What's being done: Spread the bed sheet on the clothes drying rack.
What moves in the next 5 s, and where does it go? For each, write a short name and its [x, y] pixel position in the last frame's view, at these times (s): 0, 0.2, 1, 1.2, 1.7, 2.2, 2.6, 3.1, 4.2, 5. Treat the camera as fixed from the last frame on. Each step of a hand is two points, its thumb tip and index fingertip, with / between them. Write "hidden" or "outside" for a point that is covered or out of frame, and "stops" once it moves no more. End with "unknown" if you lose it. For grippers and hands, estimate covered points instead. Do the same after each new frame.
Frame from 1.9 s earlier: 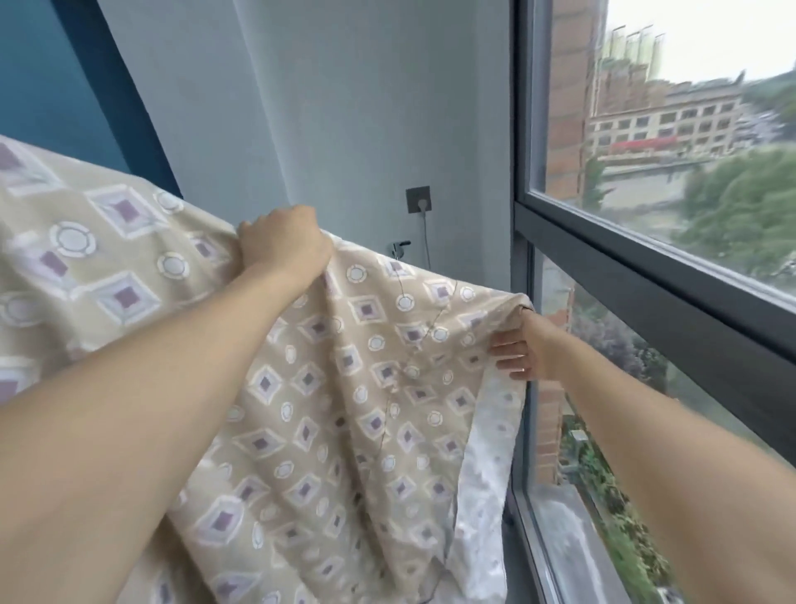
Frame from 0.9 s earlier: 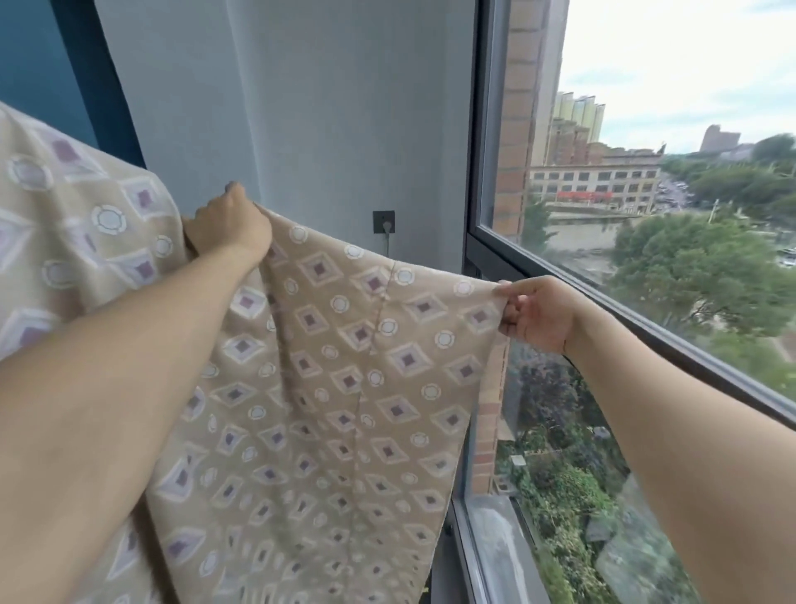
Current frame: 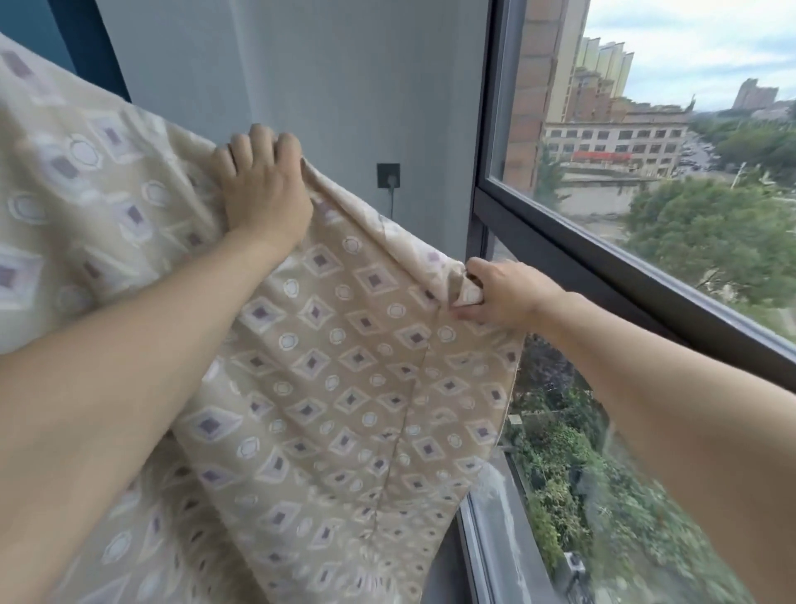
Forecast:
beige patterned bed sheet: [267, 361] [257, 304] [196, 412] [191, 425] [157, 412] [122, 388] [150, 381] [176, 348] [118, 358] [204, 525]
left hand: [288, 169]/[283, 156] [368, 285]/[381, 220] [394, 435]/[389, 407] [390, 446]/[376, 423] [353, 364]/[346, 387] [375, 282]/[374, 301] [351, 282]/[348, 312] [335, 269]/[353, 280] [264, 255]/[287, 271] [266, 231]/[282, 259]
right hand: [448, 308]/[480, 284] [463, 251]/[483, 243] [428, 221]/[425, 221] [428, 205]/[420, 206] [484, 261]/[457, 269] [396, 472]/[390, 479] [430, 468]/[420, 472] [407, 493]/[400, 498] [455, 494]/[446, 493] [470, 483]/[466, 491]

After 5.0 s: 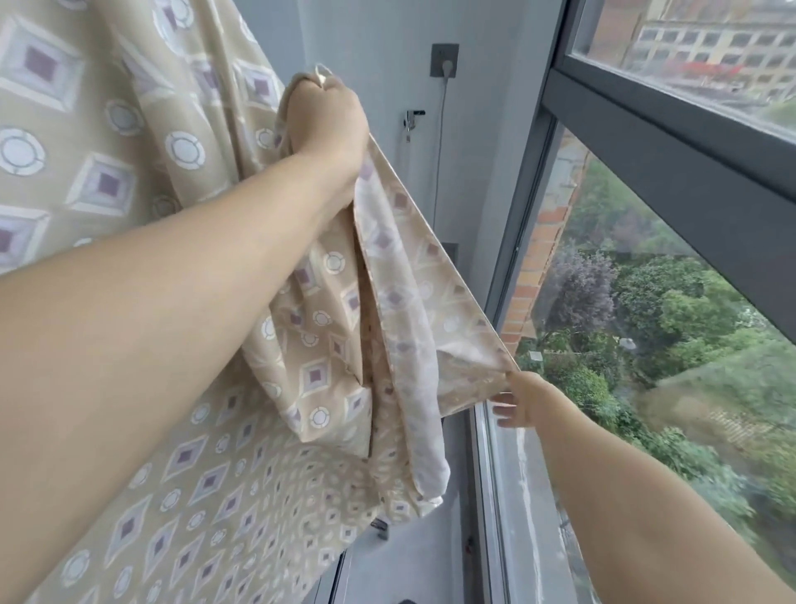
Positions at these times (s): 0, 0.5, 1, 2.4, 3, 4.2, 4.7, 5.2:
beige patterned bed sheet: [249, 374] [256, 360] [263, 347] outside outside outside [111, 148] [123, 163]

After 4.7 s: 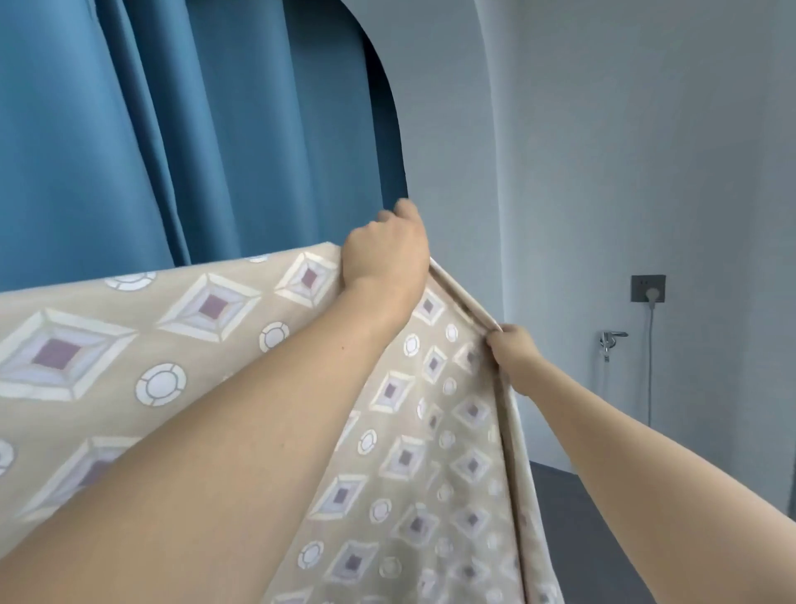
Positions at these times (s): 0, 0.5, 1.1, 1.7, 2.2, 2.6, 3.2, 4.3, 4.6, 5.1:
beige patterned bed sheet: [354, 442] [358, 443] [285, 407] [337, 463] [358, 460] [372, 463] [163, 440] outside outside hidden
left hand: [386, 244]/[395, 217] [406, 236]/[411, 232] [408, 415]/[396, 393] [471, 470]/[472, 471] [492, 472]/[502, 475] [475, 450]/[494, 449] [370, 322]/[378, 283] outside unknown
right hand: [494, 345]/[482, 350] [493, 370]/[494, 381] [515, 569]/[496, 568] outside outside/[489, 571] outside/[566, 575] [477, 374]/[468, 375] [95, 220]/[68, 260] outside outside

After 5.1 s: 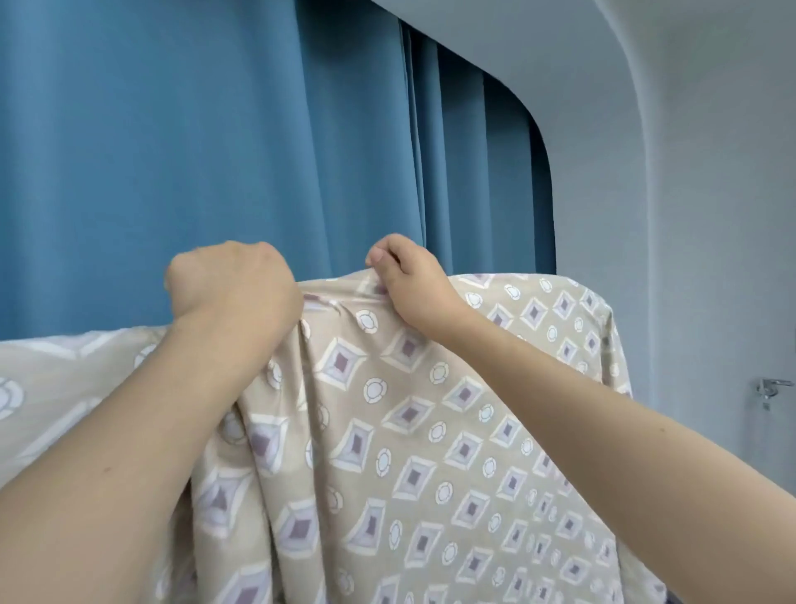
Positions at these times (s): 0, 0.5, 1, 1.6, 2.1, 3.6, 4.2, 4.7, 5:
beige patterned bed sheet: [348, 442] [429, 421] [515, 408] [497, 396] [489, 402] [527, 399] [539, 395] [535, 390] [550, 405]
left hand: [255, 288]/[256, 297] [488, 273]/[475, 264] [544, 276]/[550, 270] [488, 270]/[487, 254] [516, 278]/[515, 268] [558, 282]/[570, 275] [565, 291]/[573, 286] [568, 295]/[564, 284] [595, 323]/[597, 282]
right hand: [379, 250]/[373, 267] [558, 280]/[543, 270] [616, 306]/[603, 297] [555, 245]/[554, 260] [586, 252]/[573, 257] [611, 304]/[593, 324] [635, 290]/[616, 294] [655, 260]/[639, 272] [666, 280]/[631, 284]

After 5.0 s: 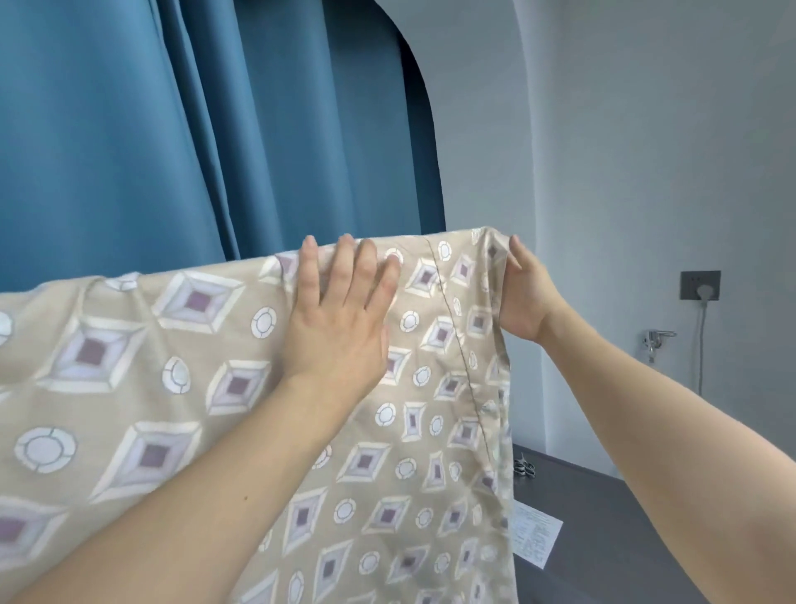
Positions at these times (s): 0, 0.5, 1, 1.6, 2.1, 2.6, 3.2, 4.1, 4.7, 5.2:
beige patterned bed sheet: [330, 442] [275, 431] [235, 432] [261, 436] [220, 477] [129, 519] outside outside hidden hidden
left hand: [385, 313]/[382, 248] [276, 252]/[299, 242] [196, 229]/[212, 220] [277, 244]/[246, 277] [260, 242]/[243, 254] [108, 288]/[96, 278] outside unknown
right hand: [507, 236]/[467, 244] [454, 277]/[469, 273] [434, 240]/[425, 261] [414, 256]/[420, 253] [330, 216]/[356, 262] [346, 228]/[356, 267] [167, 229]/[217, 290] outside outside unknown

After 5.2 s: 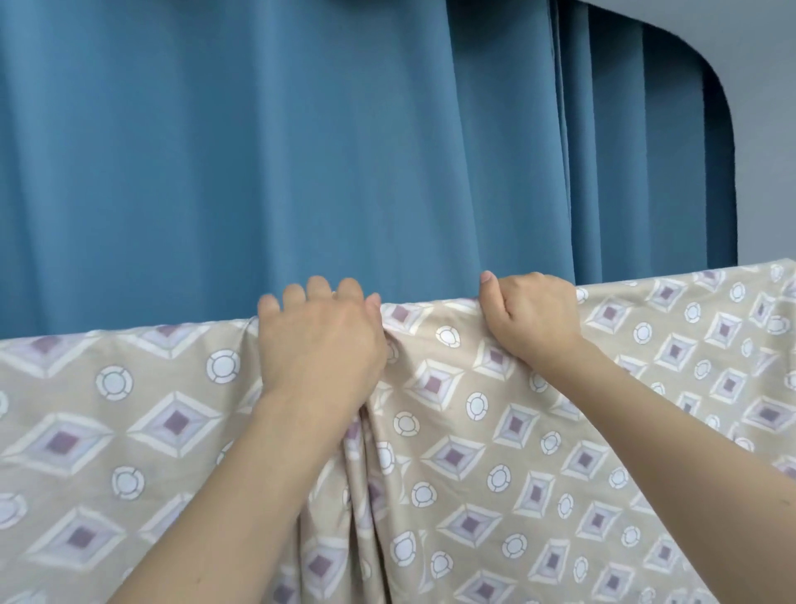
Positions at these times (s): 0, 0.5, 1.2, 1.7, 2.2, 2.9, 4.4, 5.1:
beige patterned bed sheet: [404, 448] [342, 456] [225, 485] [163, 503] [95, 522] [8, 560] outside outside
left hand: [366, 289]/[340, 309] [355, 298]/[338, 327] [220, 316]/[211, 330] [169, 322]/[162, 342] [109, 327]/[112, 349] outside/[11, 359] outside outside
right hand: [488, 275]/[519, 318] [393, 272]/[423, 318] [370, 269]/[395, 312] [297, 283]/[321, 330] [198, 288]/[241, 338] [107, 288]/[148, 340] outside outside

